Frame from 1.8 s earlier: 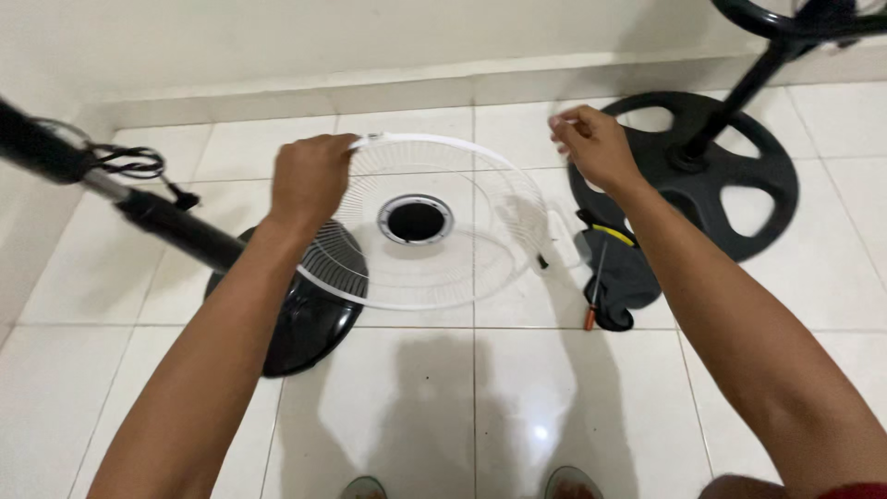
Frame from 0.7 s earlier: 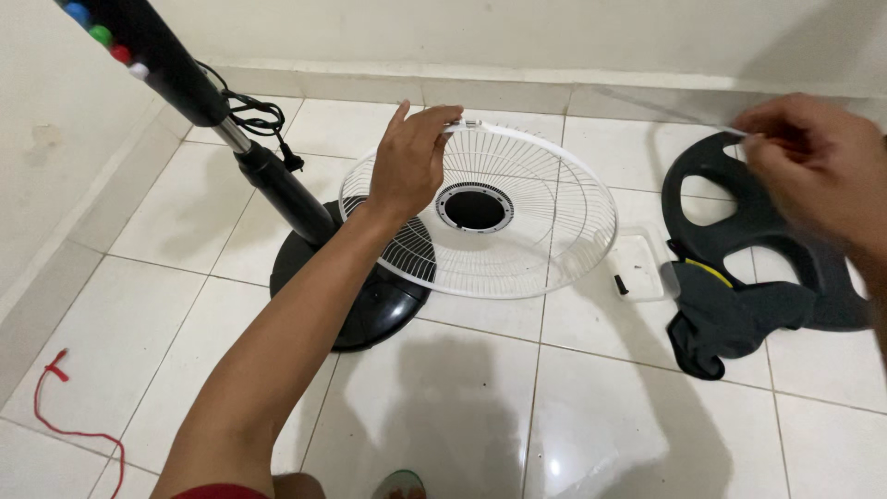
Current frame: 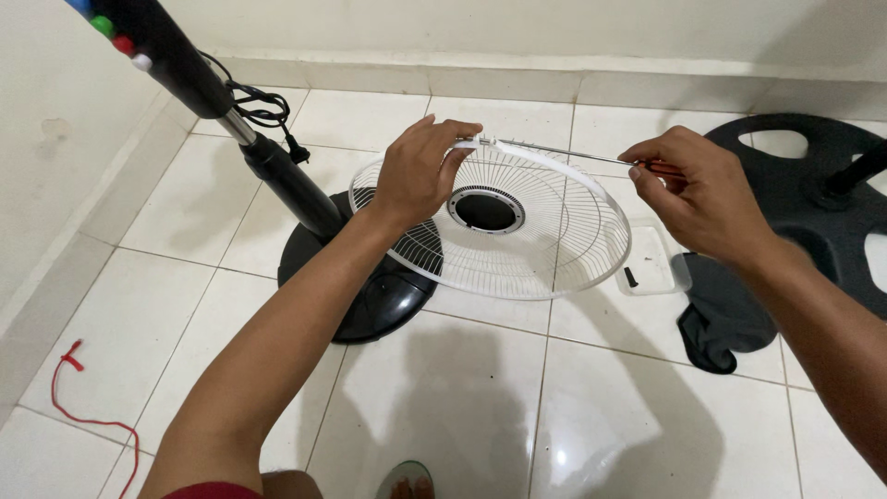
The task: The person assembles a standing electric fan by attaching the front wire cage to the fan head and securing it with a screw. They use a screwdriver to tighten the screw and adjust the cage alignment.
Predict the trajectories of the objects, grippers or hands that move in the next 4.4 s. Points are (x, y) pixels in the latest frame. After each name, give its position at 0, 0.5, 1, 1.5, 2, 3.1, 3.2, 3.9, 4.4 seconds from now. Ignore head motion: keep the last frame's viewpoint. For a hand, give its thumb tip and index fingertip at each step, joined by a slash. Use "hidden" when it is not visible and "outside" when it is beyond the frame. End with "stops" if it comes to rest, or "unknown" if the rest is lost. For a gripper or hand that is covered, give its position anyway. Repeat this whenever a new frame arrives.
right hand: (631, 173)/(626, 164) (630, 177)/(620, 170) (638, 171)/(616, 176) (639, 159)/(627, 175) (650, 167)/(652, 168) (659, 149)/(651, 175) (647, 168)/(653, 175) (659, 161)/(658, 173) (654, 151)/(649, 196)

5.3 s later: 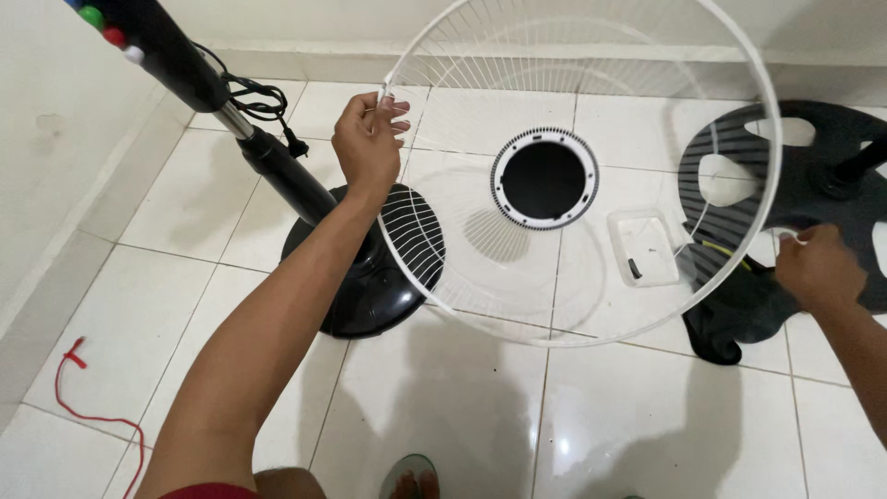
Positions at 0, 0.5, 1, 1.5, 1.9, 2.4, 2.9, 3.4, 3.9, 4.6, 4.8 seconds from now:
white wire fan cage: (545, 177) (548, 45) (588, 27) (605, 11) (544, 44) (562, 56) (547, 71) (549, 68) (508, 92) (560, 54) (520, 66)
orange-handled screwdriver: (790, 238) (778, 246) (758, 258) (723, 279) stops
left hand: (385, 98)/(392, 103) (334, 69)/(342, 65) (369, 52)/(303, 24) (453, 142)/(453, 125) (401, 141)/(401, 133) (401, 133)/(396, 131) (409, 140)/(389, 159) (402, 156)/(396, 128) (348, 121)/(337, 97) (418, 157)/(419, 147) (398, 160)/(398, 156)
right hand: (781, 231)/(811, 229) (670, 189)/(702, 140) (667, 167)/(652, 151) (617, 176)/(614, 148) (641, 206)/(656, 150) (641, 211)/(646, 161) (635, 222)/(637, 176) (638, 211)/(648, 163) (622, 195)/(624, 176) (605, 207)/(607, 184) (619, 198)/(621, 154)

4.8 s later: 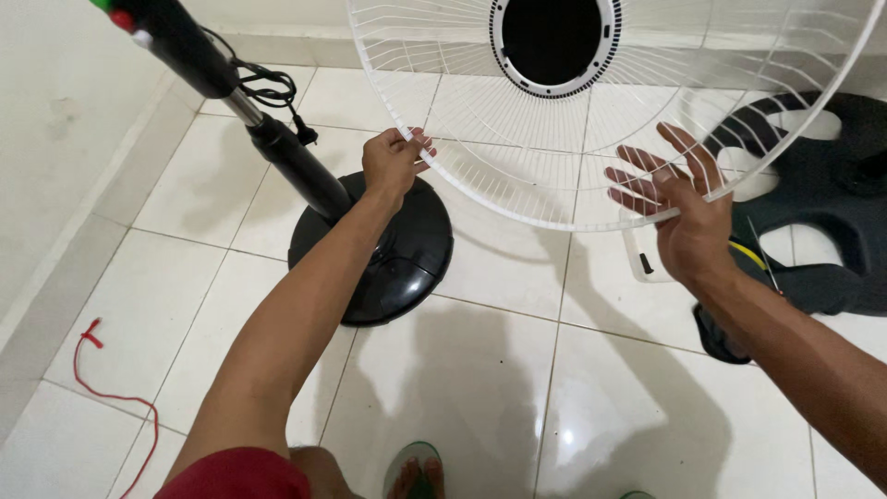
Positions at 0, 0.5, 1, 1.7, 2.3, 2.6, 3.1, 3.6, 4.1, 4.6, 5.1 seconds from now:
white wire fan cage: (554, 37) (555, 57) (541, 62) (554, 62) (548, 79) (566, 85) (490, 156) (512, 275) (505, 311) (503, 322) (512, 325)
left hand: (423, 137)/(422, 133) (429, 145)/(416, 155) (420, 147)/(411, 155) (428, 142)/(410, 155) (402, 142)/(396, 153) (418, 124)/(408, 139) (411, 72)/(417, 44) (510, 147)/(504, 118) (489, 206)/(489, 204) (486, 226)/(485, 220) (506, 232)/(495, 227)
right hand: (654, 180)/(658, 134) (647, 199)/(646, 152) (652, 198)/(651, 151) (660, 193)/(659, 154) (667, 200)/(660, 158) (669, 199)/(666, 167) (583, 268)/(593, 272) (589, 145)/(584, 146) (581, 231)/(588, 235) (569, 235)/(573, 238) (559, 244)/(570, 248)

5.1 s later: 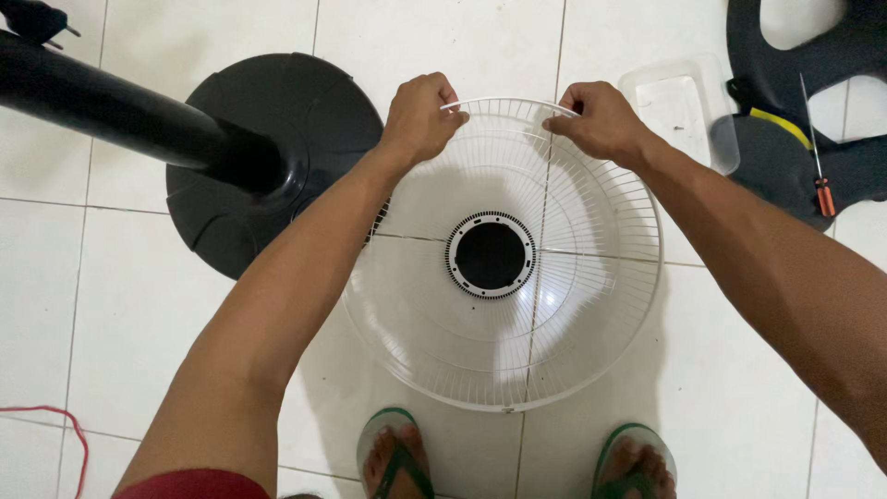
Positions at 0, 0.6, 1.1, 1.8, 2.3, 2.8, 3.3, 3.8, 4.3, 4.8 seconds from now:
white wire fan cage: (491, 254) (482, 251) (485, 251) (495, 256) (498, 245) (498, 248) (523, 256) (521, 255) (513, 240) (520, 230)
left hand: (465, 115)/(448, 108) (466, 122)/(449, 101) (435, 111)/(424, 107) (459, 129)/(451, 102) (425, 132)/(415, 105) (415, 134)/(408, 131) (459, 122)/(455, 121) (435, 152)/(424, 129) (408, 129)/(404, 121) (387, 154)/(376, 154)
right hand: (547, 125)/(564, 129) (550, 125)/(563, 127) (561, 122)/(575, 122) (516, 109)/(542, 114) (560, 112)/(579, 107) (564, 117)/(583, 108) (524, 104)/(548, 105) (547, 102)/(563, 98) (565, 93)/(579, 94) (596, 84)/(614, 87)

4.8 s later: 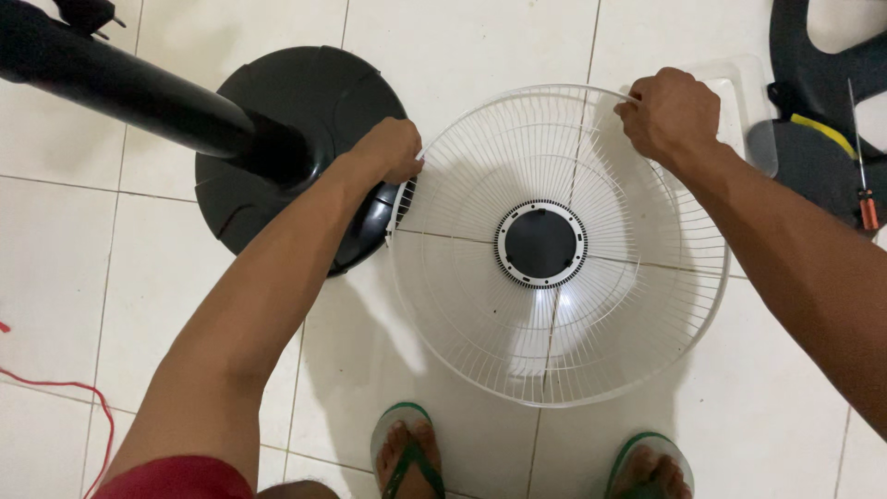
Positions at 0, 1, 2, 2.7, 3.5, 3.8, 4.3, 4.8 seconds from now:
white wire fan cage: (541, 243) (530, 217) (527, 210) (516, 206) (564, 149) (617, 137) (617, 46) outside
left hand: (416, 163)/(405, 163) (389, 172)/(381, 180) (399, 149)/(387, 144) (396, 150)/(369, 123) (411, 88)/(371, 49) (743, 158)/(681, 77) outside unknown
right hand: (620, 109)/(636, 113) (664, 135)/(666, 113) (669, 134)/(672, 118) (683, 135)/(702, 119) (789, 38)/(786, 55) outside outside unknown

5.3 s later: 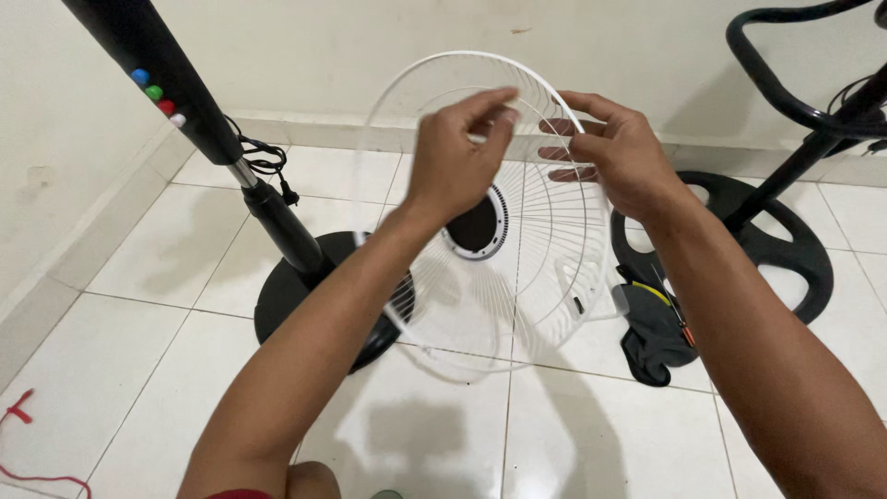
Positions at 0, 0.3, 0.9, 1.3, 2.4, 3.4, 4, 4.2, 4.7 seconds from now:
white wire fan cage: (475, 219) (465, 275) (513, 286) (493, 271) (500, 264) (499, 222) (511, 172) (511, 158) (525, 134)
left hand: (511, 115)/(517, 90) (409, 96)/(411, 101) (422, 126)/(424, 141) (451, 144)/(438, 117) (428, 140)/(431, 142) (362, 160)/(363, 164) (328, 109)/(366, 132) (334, 89)/(361, 94) (384, 113)/(381, 78)
right hand: (568, 143)/(560, 96) (593, 153)/(557, 120) (575, 117)/(587, 124) (551, 131)/(567, 135) (578, 150)/(582, 137) (696, 106)/(641, 135) (715, 111)/(641, 119) (720, 113)/(641, 113) (710, 120)/(692, 88)

